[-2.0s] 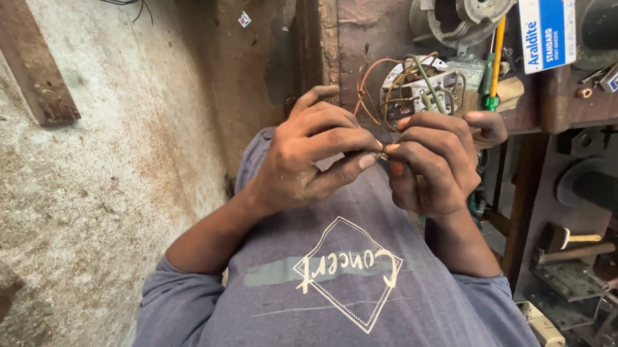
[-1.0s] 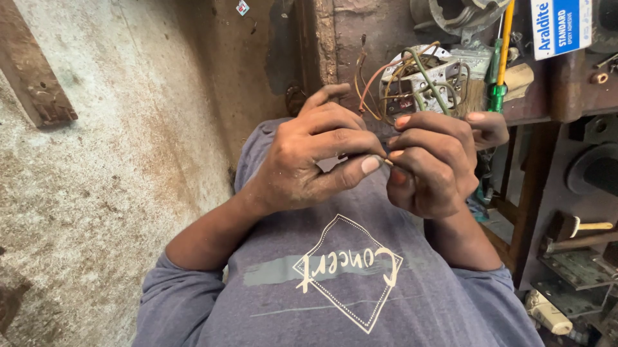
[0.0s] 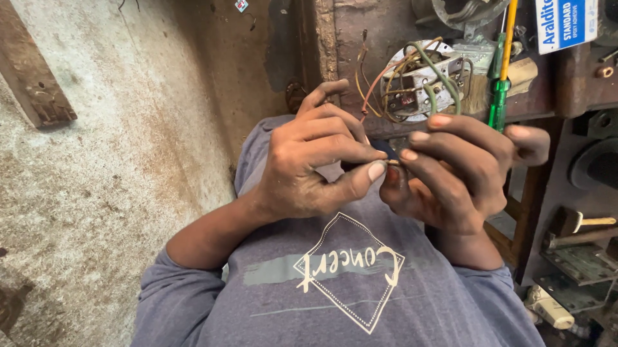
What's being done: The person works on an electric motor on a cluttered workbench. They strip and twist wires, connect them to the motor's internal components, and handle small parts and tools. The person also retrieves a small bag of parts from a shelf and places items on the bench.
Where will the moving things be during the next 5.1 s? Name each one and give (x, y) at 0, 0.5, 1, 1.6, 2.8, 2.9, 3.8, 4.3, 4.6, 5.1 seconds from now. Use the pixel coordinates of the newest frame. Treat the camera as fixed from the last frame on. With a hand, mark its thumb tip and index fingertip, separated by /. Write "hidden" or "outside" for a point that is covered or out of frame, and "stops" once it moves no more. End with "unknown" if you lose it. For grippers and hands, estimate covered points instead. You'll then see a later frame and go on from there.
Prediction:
green sleeved motor leads: (450, 93) (442, 96) (440, 89) (441, 86) (438, 83) (438, 85) (441, 86) (442, 83) (444, 79) (444, 78)
red motor lead wire: (370, 92) (371, 86) (373, 77) (362, 75) (364, 70) (364, 68) (361, 78) (359, 73) (365, 70) (360, 68)
left hand: (380, 169)/(378, 159) (382, 168)/(386, 156) (379, 172)/(384, 164) (374, 164)/(372, 149) (372, 165)/(368, 152) (376, 167)/(369, 150) (376, 172)/(370, 153) (376, 162)/(369, 143) (373, 163)/(373, 149) (379, 160)/(374, 141)
right hand: (386, 165)/(406, 158) (394, 169)/(412, 154) (389, 177)/(400, 160) (381, 156)/(400, 150) (377, 158)/(390, 153) (375, 155)/(391, 151) (381, 153)/(392, 148) (378, 147)/(393, 143) (389, 141)/(401, 139) (384, 143)/(394, 138)

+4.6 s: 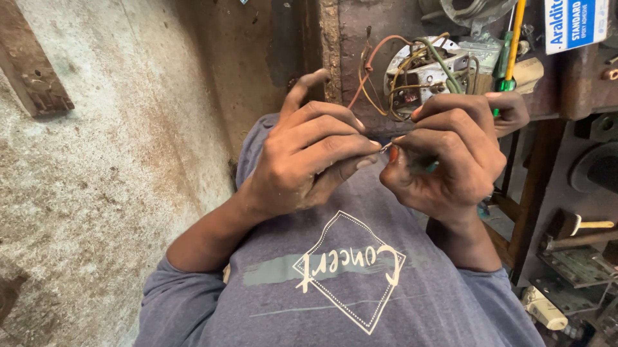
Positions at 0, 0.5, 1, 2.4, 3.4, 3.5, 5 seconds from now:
small electric motor: (427, 76) (427, 76) (432, 76) (443, 75) (435, 73) (432, 75) (421, 71)
green sleeved motor leads: (449, 77) (449, 76) (432, 94) (441, 109) (452, 82) (452, 83) (450, 67)
red motor lead wire: (368, 67) (363, 64) (366, 68) (379, 69) (368, 62) (363, 57) (356, 49)
left hand: (374, 162)/(374, 147) (380, 159)/(375, 139) (373, 148)/(380, 133) (400, 172)/(409, 155) (383, 182)/(388, 154) (385, 171)/(387, 148) (376, 141)/(369, 130)
right hand: (391, 140)/(402, 138) (385, 141)/(396, 137) (385, 146)/(399, 135) (409, 170)/(429, 170) (399, 143)/(416, 140) (396, 145)/(406, 139) (386, 123)/(397, 116)

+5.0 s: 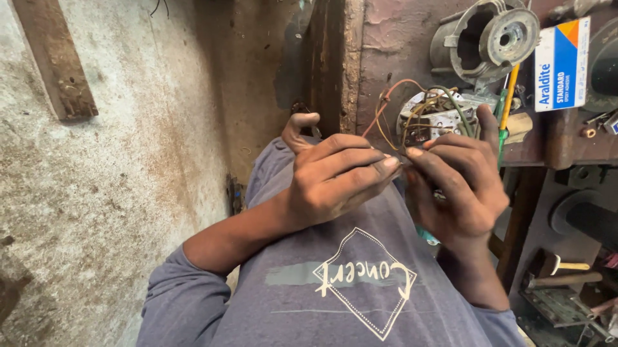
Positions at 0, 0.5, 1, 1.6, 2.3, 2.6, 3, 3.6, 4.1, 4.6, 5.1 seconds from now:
green sleeved motor leads: (464, 122) (461, 119) (467, 112) (479, 126) (486, 138) (500, 123) (480, 176) (510, 179) (498, 169) (433, 164) (433, 164)
red motor lead wire: (385, 98) (391, 92) (394, 97) (400, 89) (399, 91) (394, 91) (353, 78) (366, 76) (358, 77) (345, 84) (360, 99)
left hand: (395, 177)/(392, 168) (405, 183)/(408, 169) (415, 172)/(429, 158) (419, 172)/(430, 152) (422, 170)/(430, 156) (387, 148)/(389, 139) (306, 67)/(307, 56) (281, 73)/(294, 60) (298, 85)/(280, 60) (277, 87)/(288, 51) (265, 82)/(313, 86)
right hand: (405, 162)/(416, 158) (416, 166)/(427, 163) (428, 163)/(442, 158) (437, 157)/(456, 159) (436, 163)/(455, 164) (480, 138)/(490, 144) (412, 204)/(428, 200) (509, 229)/(518, 212) (499, 223)/(544, 209) (417, 236)/(469, 177) (381, 197)/(394, 174)

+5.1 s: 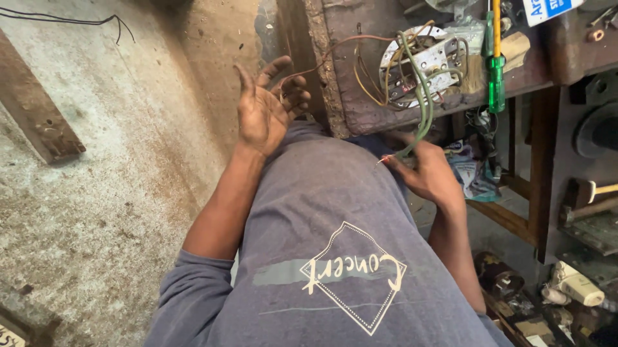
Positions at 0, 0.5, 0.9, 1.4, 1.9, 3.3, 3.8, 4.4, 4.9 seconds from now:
thin black test wire: (63, 21) (63, 21) (63, 21) (63, 21) (63, 21) hidden (128, 129) (123, 215) (52, 145)
thin black test wire: hidden hidden hidden hidden hidden hidden (117, 125) (113, 214) (42, 138)
left hand: (235, 70)/(286, 62) (316, 53)/(312, 26) (353, 40)/(366, 33) (371, 11)/outside (303, 2)/outside outside (139, 120)/(161, 119) (168, 193)/(78, 215) (227, 82)/(251, 92)
right hand: (385, 160)/(393, 134) (379, 159)/(384, 136) (384, 155)/(396, 140) (387, 151)/(398, 143) (393, 154)/(395, 139) (335, 164)/(328, 153) (284, 83)/(277, 75) (230, 129)/(219, 132) (235, 133)/(231, 125)

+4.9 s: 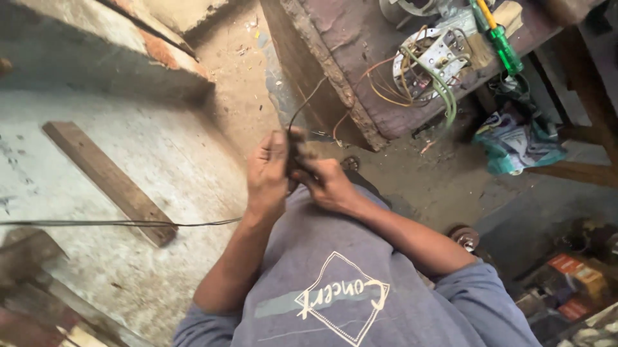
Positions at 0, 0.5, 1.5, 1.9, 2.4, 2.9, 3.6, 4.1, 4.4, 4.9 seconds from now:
thin black test wire: (174, 225) (206, 113) (183, 143) (185, 139) (213, 119) (216, 125) (227, 110) (205, 124) (202, 128) (196, 138)
thin black test wire: (164, 223) (188, 131) (172, 150) (173, 149) (217, 125) (219, 132) (218, 100) (188, 105) (195, 120) (191, 112)
left hand: (279, 136)/(297, 137) (331, 143)/(336, 140) (340, 49)/(333, 64) (342, 51)/(335, 63) (347, 49)/(339, 64) (327, 37)/(329, 54) (310, 156)/(303, 153) (311, 159)/(303, 157) (317, 152)/(307, 152) (316, 151)/(310, 149)
right hand: (292, 174)/(287, 170) (359, 155)/(358, 147) (361, 135)/(357, 129) (358, 128)/(354, 123) (356, 119)/(353, 110) (357, 114)/(354, 106) (356, 106)/(354, 98) (356, 101)/(354, 92) (356, 101)/(355, 91) (352, 108)/(350, 102)

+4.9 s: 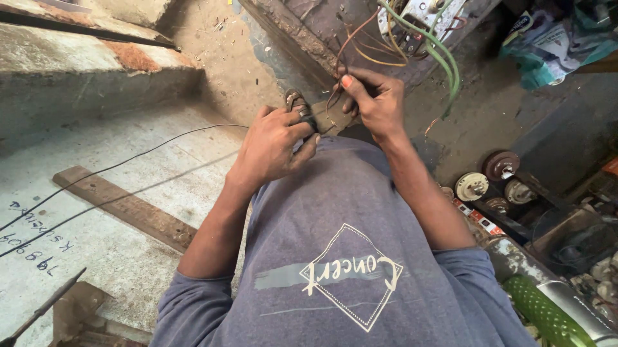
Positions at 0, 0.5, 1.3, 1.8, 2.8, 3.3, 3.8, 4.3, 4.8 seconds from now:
thin black test wire: (183, 173) (182, 151) (180, 186) (178, 180) (187, 180) (187, 180) (190, 185) (190, 195) (191, 196)
thin black test wire: (174, 139) (172, 135) (170, 140) (176, 149) (185, 150) (184, 141) stops
left hand: (315, 141)/(308, 139) (315, 141)/(303, 141) (314, 141)/(304, 142) (307, 152)/(300, 149) (317, 144)/(306, 144) (318, 137)/(310, 136) (317, 135)/(307, 136) (314, 139)/(300, 141) (318, 139)/(307, 140)
right hand: (345, 78)/(341, 71) (343, 69)/(336, 61) (380, 134)/(377, 125) (409, 150)/(411, 139) (411, 142)/(415, 134) (417, 144)/(419, 133) (422, 145)/(423, 135) (420, 137)/(421, 128) (419, 136)/(421, 125)

